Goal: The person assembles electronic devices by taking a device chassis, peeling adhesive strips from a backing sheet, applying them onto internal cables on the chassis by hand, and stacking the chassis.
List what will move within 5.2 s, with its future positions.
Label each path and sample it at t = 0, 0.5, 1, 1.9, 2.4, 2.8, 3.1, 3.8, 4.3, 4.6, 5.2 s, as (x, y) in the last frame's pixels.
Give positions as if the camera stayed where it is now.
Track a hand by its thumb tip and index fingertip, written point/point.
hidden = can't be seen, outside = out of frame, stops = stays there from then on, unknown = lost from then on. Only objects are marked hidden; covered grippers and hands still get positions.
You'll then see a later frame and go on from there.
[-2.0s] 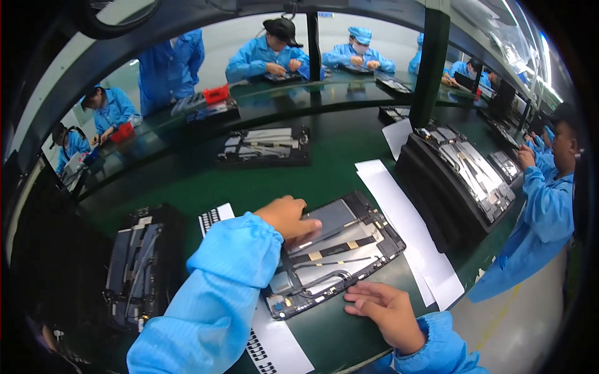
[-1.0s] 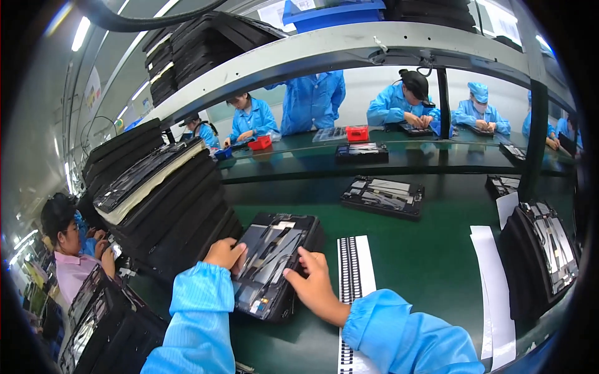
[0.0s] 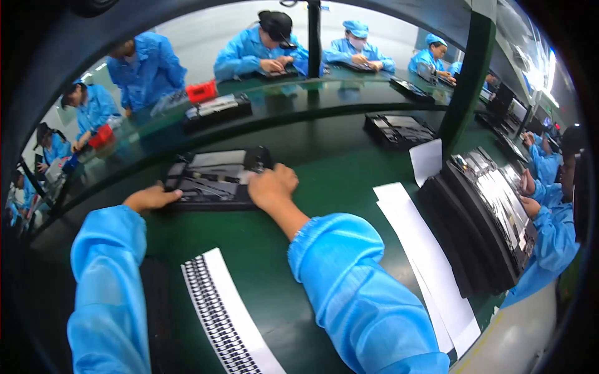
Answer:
black tablet chassis on foam pad: (215, 178) (220, 137) (361, 271) (341, 295) (341, 295) (338, 304) (338, 306) (334, 310) (339, 305) stops
left hand: (178, 194)/(161, 187) (133, 189)/(107, 155) outside outside outside outside outside outside outside outside outside
right hand: (247, 175)/(267, 177) (337, 117)/(327, 124) (432, 260)/(425, 250) outside outside (361, 365)/(365, 361) (362, 365)/(365, 360) (362, 368)/(361, 361) (372, 366)/(364, 355) outside outside

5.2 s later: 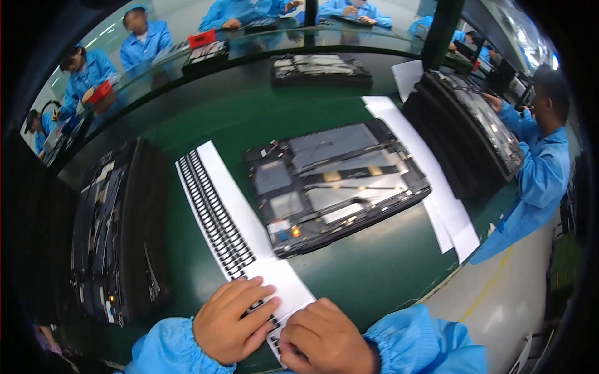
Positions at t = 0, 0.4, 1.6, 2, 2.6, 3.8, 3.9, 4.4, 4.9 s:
black tablet chassis on foam pad: (337, 185) (334, 187) (340, 185) (342, 184) (349, 179) (98, 227) (108, 230) (87, 226) (87, 226)
black tablet chassis on foam pad: (320, 70) (320, 70) (320, 70) (320, 70) (320, 70) (320, 70) (320, 70) (233, 84) (251, 29)
left hand: (266, 326)/(278, 302) (302, 299)/(328, 275) (392, 248)/(398, 218) (403, 242)/(406, 221) (337, 138)/(322, 115) (87, 213)/(87, 224) (80, 208)/(70, 203) (203, 90)/(183, 94) (194, 57)/(167, 68)
right hand: (289, 347)/(298, 344) (434, 203)/(435, 201) (417, 218)/(418, 207) (416, 218)/(416, 206) (393, 275)/(387, 251) (132, 289)/(121, 226) (139, 271)/(126, 222) (271, 83)/(284, 89) (328, 22)/(324, 31)

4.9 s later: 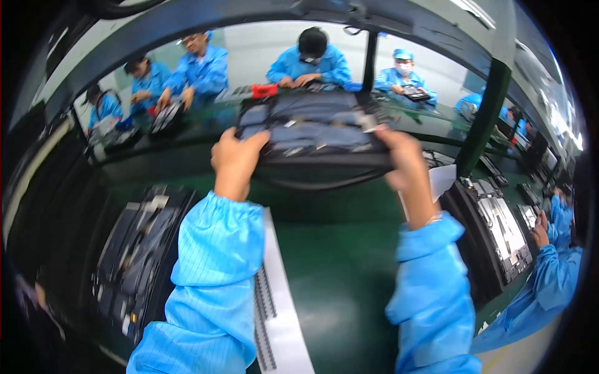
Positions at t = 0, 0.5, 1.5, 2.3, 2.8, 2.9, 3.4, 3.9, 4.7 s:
black tablet chassis on foam pad: (314, 129) (367, 264) (340, 285) (344, 284) (345, 284) (345, 285) (345, 283) stops
left hand: (261, 134)/(234, 129) (278, 314)/(266, 277) (269, 250)/(252, 228) (298, 347)/(313, 337) (332, 358)/(343, 340) (339, 354)/(347, 336) (327, 348)/(342, 331) (332, 351)/(343, 336) (331, 354)/(348, 339)
right hand: (378, 127)/(374, 133) (429, 266)/(430, 262) (275, 180)/(286, 183) (368, 331)/(371, 325) (365, 329)/(369, 324) (367, 330)/(369, 324) (368, 333)/(366, 324) (366, 334)/(368, 323) (362, 336)/(363, 321)

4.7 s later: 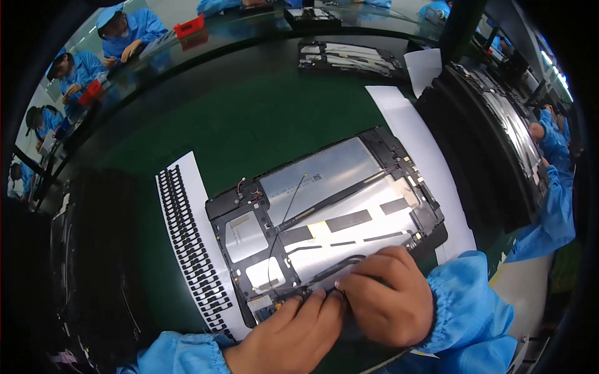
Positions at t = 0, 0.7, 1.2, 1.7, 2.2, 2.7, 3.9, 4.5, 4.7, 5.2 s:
black tablet chassis on foam pad: (325, 223) (324, 226) (324, 226) (324, 226) (326, 210) (331, 202) (320, 210) (328, 212) (373, 201) (24, 213)
left hand: (318, 332)/(336, 310) (215, 229)/(195, 205) (221, 226)/(197, 203) (211, 230)/(191, 202) (368, 298)/(385, 268) (383, 301)/(394, 267) (366, 294)/(399, 264) (301, 178)/(287, 152) (341, 142)/(307, 134) (16, 196)/(20, 195)
right hand: (355, 305)/(350, 288) (223, 176)/(225, 172) (191, 160)/(194, 157) (218, 52)/(235, 58) (423, 249)/(425, 244) (429, 249)/(430, 244) (419, 247)/(423, 239) (361, 288)/(367, 261) (414, 262)/(450, 230) (31, 180)/(39, 172)

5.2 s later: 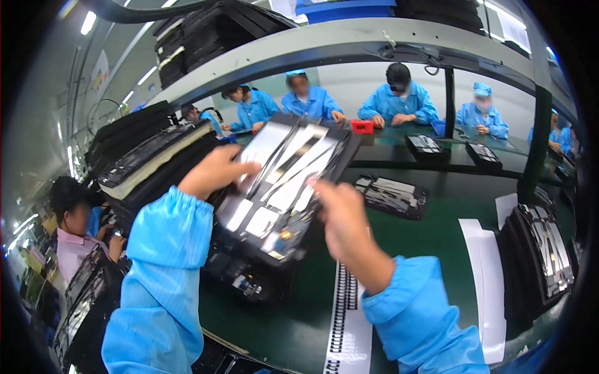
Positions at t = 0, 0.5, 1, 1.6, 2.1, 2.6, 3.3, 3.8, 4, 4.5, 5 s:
black tablet chassis on foam pad: (284, 185) (257, 229) (256, 220) stops
black tablet chassis on foam pad: (389, 196) (389, 196) (389, 196) (376, 200) (411, 205) (404, 198) (428, 277) (421, 281) (421, 281) (421, 281) (406, 285)
left hand: (258, 167)/(248, 166) (234, 224)/(228, 222) (295, 173)/(291, 143) (354, 201)/(337, 193) (384, 205)/(369, 193) (354, 204)/(353, 194) (366, 328)/(373, 297) (362, 290)/(363, 273) (358, 288)/(358, 270) (352, 288)/(356, 268) (368, 328)/(383, 314)
right hand: (313, 180)/(308, 179) (282, 231)/(310, 225) (350, 203)/(356, 198) (402, 200)/(417, 202) (447, 189)/(455, 189) (461, 183)/(456, 185) (486, 277)/(484, 272) (361, 236)/(364, 236) (358, 238)/(360, 239) (353, 231)/(356, 229) (424, 309)/(425, 304)

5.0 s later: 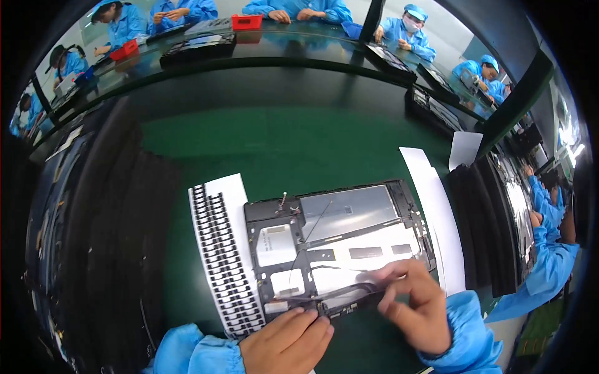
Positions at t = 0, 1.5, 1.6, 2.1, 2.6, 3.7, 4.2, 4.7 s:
black tablet chassis on foam pad: (337, 251) (331, 253) (347, 250) (357, 243) (357, 243) (329, 246) (329, 245) (334, 246)
left hand: (309, 355)/(325, 333) (330, 342)/(337, 315) (335, 350)/(347, 320) (269, 293)/(256, 255) (266, 291)/(253, 253) (370, 320)/(388, 291) (386, 320)/(398, 291) (394, 315)/(401, 300)
right hand: (384, 309)/(385, 303) (360, 316)/(358, 305) (373, 317)/(370, 306) (236, 190)/(244, 194) (227, 188)/(236, 187) (412, 286)/(414, 279) (417, 287)/(421, 276) (416, 287)/(423, 278)

